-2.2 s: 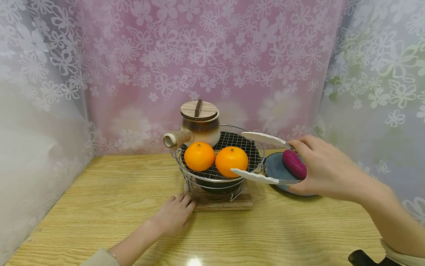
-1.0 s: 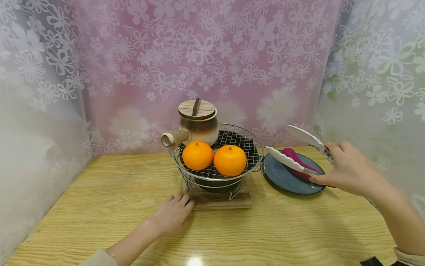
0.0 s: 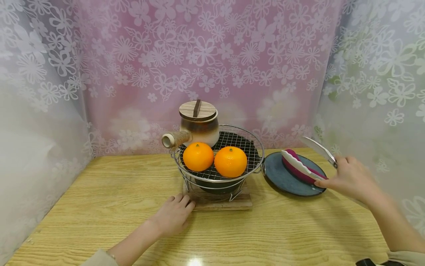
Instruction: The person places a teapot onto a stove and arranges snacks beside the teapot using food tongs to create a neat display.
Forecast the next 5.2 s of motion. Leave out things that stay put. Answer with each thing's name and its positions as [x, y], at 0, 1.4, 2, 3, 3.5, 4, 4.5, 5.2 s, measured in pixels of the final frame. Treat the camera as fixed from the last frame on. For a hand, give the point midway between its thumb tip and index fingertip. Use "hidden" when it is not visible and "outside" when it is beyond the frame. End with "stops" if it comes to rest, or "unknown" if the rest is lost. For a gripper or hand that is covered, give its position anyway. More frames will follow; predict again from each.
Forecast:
white-tipped metal food tongs: [311, 174] [314, 183] [315, 187] [316, 189] [315, 189] [317, 183] [315, 178] [310, 171]
purple sweet potato: [303, 169] [303, 169] [303, 169] [304, 169] [303, 169] [306, 164] [304, 158] [298, 151]
right hand: [327, 174] [331, 187] [330, 189] [331, 190] [330, 190] [333, 185] [331, 181] [324, 175]

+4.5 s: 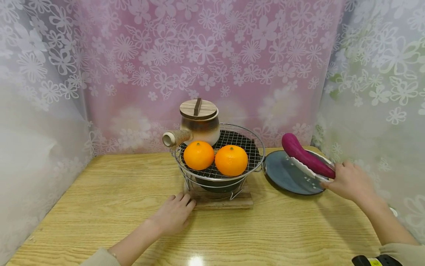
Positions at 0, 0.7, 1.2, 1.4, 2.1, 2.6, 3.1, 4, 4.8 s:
white-tipped metal food tongs: [316, 177] [311, 170] [306, 164] [304, 161] [297, 153] [288, 150] [278, 148] [262, 149] [255, 149]
purple sweet potato: [305, 157] [299, 150] [295, 144] [292, 140] [285, 133] [273, 130] [263, 129] [247, 131] [241, 132]
right hand: [332, 180] [325, 174] [321, 167] [319, 164] [313, 157] [303, 152] [292, 147] [277, 148] [272, 149]

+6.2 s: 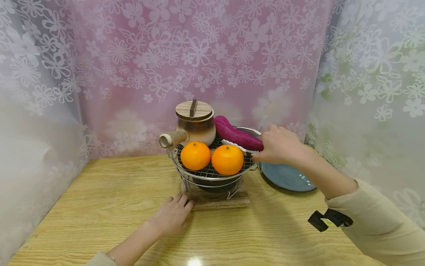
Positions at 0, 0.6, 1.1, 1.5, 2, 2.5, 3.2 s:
white-tipped metal food tongs: [247, 150] [255, 145] [274, 144] [291, 147] [306, 171] [299, 203] [289, 220]
right hand: [264, 154] [273, 148] [291, 141] [306, 142] [318, 166] [310, 191] [297, 207]

